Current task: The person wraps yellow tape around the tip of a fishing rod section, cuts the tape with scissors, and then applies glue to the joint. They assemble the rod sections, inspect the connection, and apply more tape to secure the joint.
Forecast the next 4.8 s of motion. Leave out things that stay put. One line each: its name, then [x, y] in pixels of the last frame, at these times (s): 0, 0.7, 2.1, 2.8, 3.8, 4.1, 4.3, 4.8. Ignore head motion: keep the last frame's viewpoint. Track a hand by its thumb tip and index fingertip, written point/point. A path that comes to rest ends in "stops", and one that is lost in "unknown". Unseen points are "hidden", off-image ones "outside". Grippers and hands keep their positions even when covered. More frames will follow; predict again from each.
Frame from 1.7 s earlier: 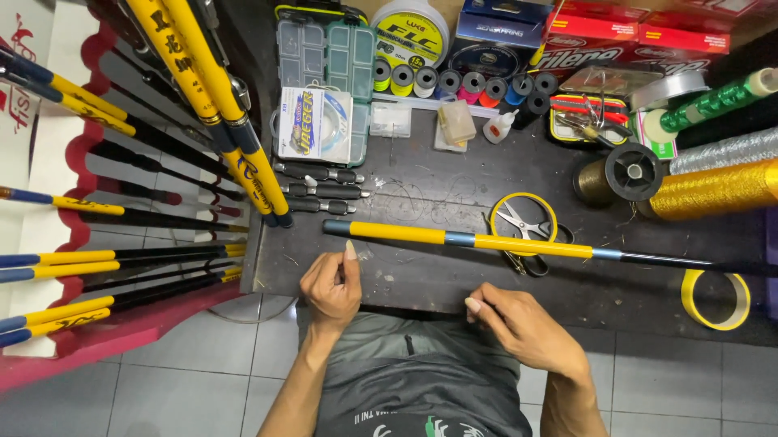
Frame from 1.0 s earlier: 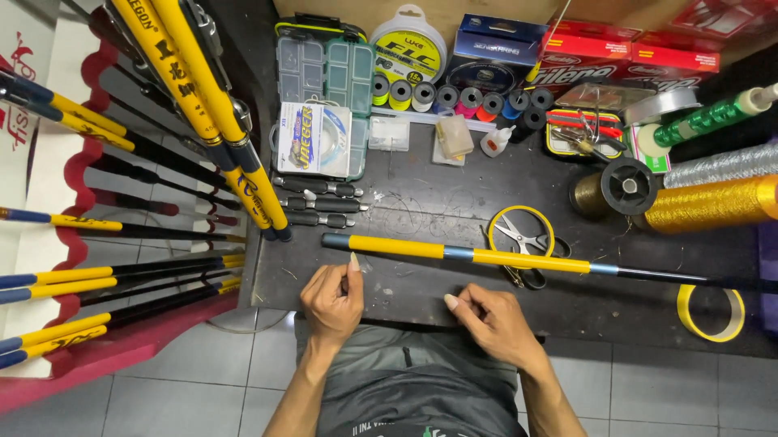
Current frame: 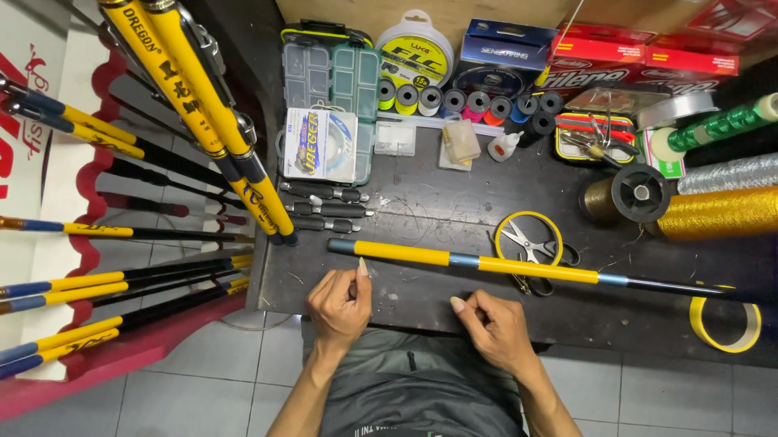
small white glue bottle: [502, 147] [502, 147] [502, 147] [502, 147] [506, 145] [496, 147] [471, 150] [447, 151]
left hand: [362, 269]/[359, 290] [360, 268]/[357, 293] [381, 276]/[377, 283] [374, 277]/[369, 287] stops
right hand: [456, 303]/[474, 323] [454, 304]/[466, 315] [435, 307]/[432, 295] [521, 190]/[530, 168] [502, 145]/[504, 149] [495, 139]/[509, 150] [469, 146]/[485, 151] [436, 163]/[448, 153]

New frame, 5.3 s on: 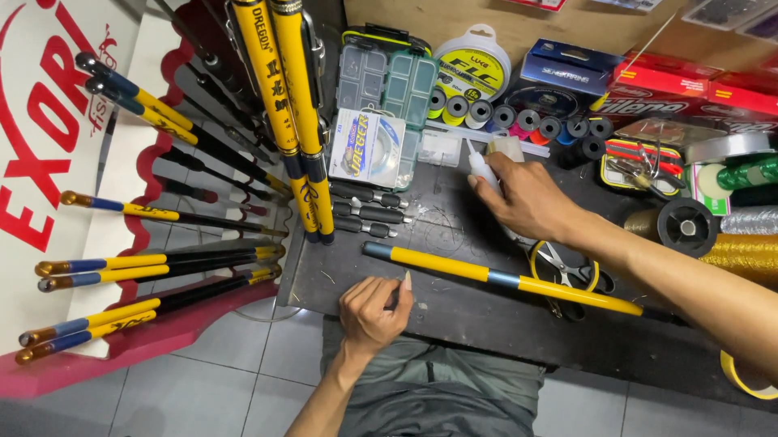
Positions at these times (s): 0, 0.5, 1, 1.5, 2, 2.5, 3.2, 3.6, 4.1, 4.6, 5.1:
small white glue bottle: [481, 171] [474, 171] [471, 169] [471, 165] [486, 161] [545, 177] [540, 170] stops
right hand: [476, 185]/[482, 175] [465, 179]/[474, 176] [462, 178]/[472, 177] [463, 174]/[473, 173] [481, 171]/[486, 166] [542, 184]/[546, 173] [538, 177]/[540, 160] [532, 177]/[538, 158] [534, 184]/[554, 149] [651, 195]/[617, 152] [580, 348]/[545, 273]

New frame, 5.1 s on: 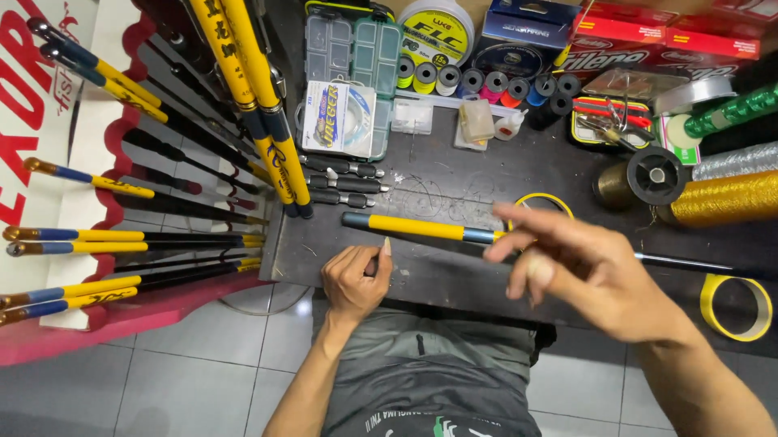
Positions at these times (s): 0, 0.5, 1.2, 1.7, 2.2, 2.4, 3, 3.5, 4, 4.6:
right hand: [538, 273]/[506, 209] [469, 322]/[450, 301] [484, 284]/[468, 283] [483, 286]/[481, 291] [484, 284]/[507, 308] [478, 286]/[503, 307] [476, 284]/[501, 305] [475, 287]/[494, 304] [484, 283]/[498, 306] [498, 282]/[499, 293]

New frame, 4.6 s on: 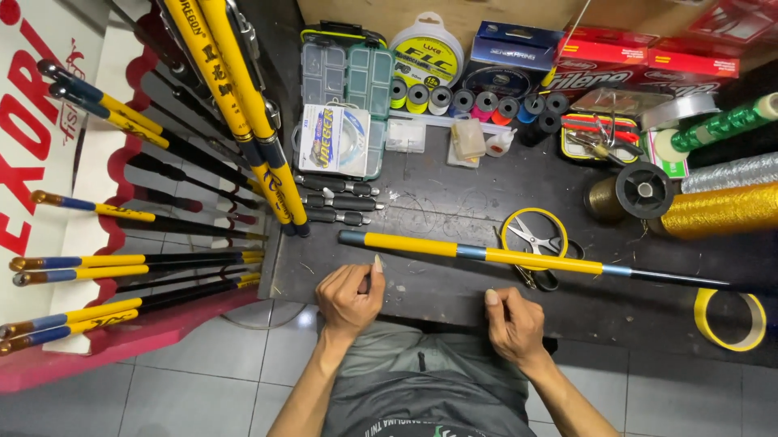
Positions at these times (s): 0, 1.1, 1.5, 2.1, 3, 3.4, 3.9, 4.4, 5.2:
yellow and black fishing rod: [554, 262] [554, 262] [554, 262] [554, 260] [532, 356] [534, 356] [529, 356] [529, 342] [505, 293]
black and silver reel seat: [338, 217] [338, 217] [338, 217] [338, 217] [338, 217] [336, 216] [340, 218] [384, 236] [563, 240]
left hand: [375, 265]/[368, 289] [374, 264]/[366, 290] [373, 265]/[369, 288] [445, 261]/[432, 231] [427, 341]/[386, 361] [426, 340]/[386, 361] [423, 339]/[383, 359] [418, 352]/[391, 359] [431, 338]/[401, 353]
right hand: [492, 297]/[493, 307] [473, 295]/[476, 298] [502, 287]/[498, 298] [677, 275]/[644, 246] [544, 277]/[532, 265] [354, 239]/[355, 224] [351, 227]/[363, 220] [392, 252]/[386, 238] [575, 271]/[536, 240]

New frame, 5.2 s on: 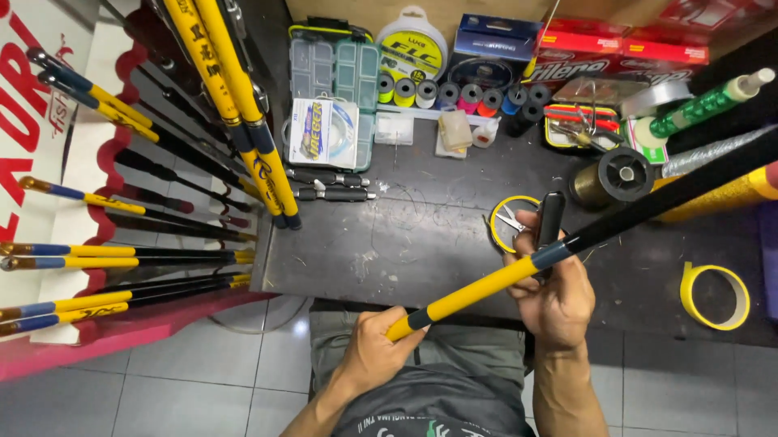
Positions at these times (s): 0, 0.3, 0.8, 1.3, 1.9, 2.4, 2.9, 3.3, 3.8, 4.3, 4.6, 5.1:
yellow and black fishing rod: [496, 282] [526, 233] [526, 218] [536, 216] [541, 212] [545, 218] [533, 237] [500, 175] [495, 176] [497, 168] [495, 169] [455, 185]
black and silver reel seat: [550, 225] [549, 236] [539, 224] [554, 217] [561, 212] [539, 222] [517, 232] [486, 171] [483, 172] [480, 173] stops
left hand: [425, 328]/[395, 343] [453, 309]/[426, 323] [459, 307]/[437, 322] [467, 303]/[455, 329] [473, 301]/[462, 329] [493, 309]/[490, 310] [532, 275]/[528, 249] [517, 208]/[517, 192] [518, 217]/[516, 179] [516, 215]/[525, 183] [509, 220]/[525, 194] [463, 234]/[499, 220]
right hand: [560, 250]/[522, 223] [547, 250]/[532, 221] [519, 247]/[505, 220] [531, 244]/[506, 220] [538, 239]/[509, 217] [546, 246]/[513, 214] [537, 259]/[520, 189] [477, 291]/[496, 249] [484, 283]/[480, 261] [476, 291]/[472, 260] [471, 296]/[471, 261] [462, 313]/[465, 278]

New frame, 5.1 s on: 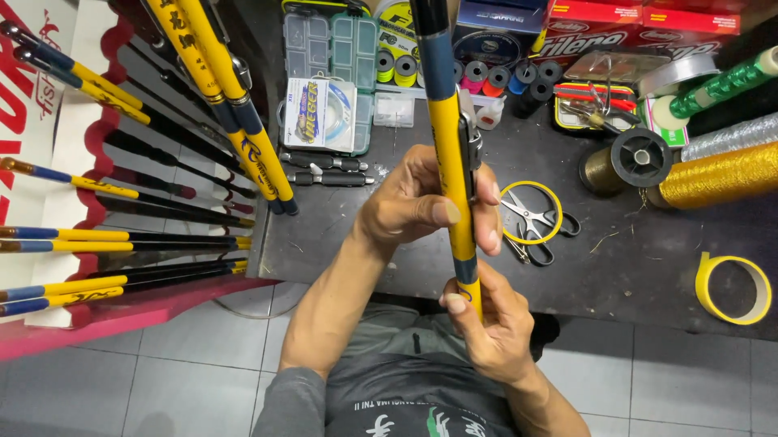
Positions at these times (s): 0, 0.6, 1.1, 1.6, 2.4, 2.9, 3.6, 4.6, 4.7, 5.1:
yellow and black fishing rod: [451, 164] [450, 164] [500, 138] [504, 126] [507, 127] [509, 132] [501, 149] [488, 292] [492, 295] [502, 258]
black and silver reel seat: [470, 152] [471, 155] [486, 127] [490, 118] [495, 116] [495, 122] [485, 142] [505, 286] [510, 289] [531, 259]
left hand: [450, 215]/[491, 199] [452, 212]/[488, 201] [508, 183]/[525, 158] [516, 174]/[527, 143] [519, 176]/[530, 146] [519, 185]/[529, 153] [509, 203]/[517, 170] [448, 301]/[465, 277] [463, 302]/[468, 271] [485, 266]/[492, 243]
right hand: [456, 299]/[460, 263] [455, 299]/[458, 261] [472, 265]/[458, 233] [472, 259]/[451, 235] [473, 261]/[448, 240] [472, 266]/[452, 235] [491, 275]/[473, 235] [514, 313]/[502, 238] [512, 306]/[495, 246] [522, 232]/[504, 236]

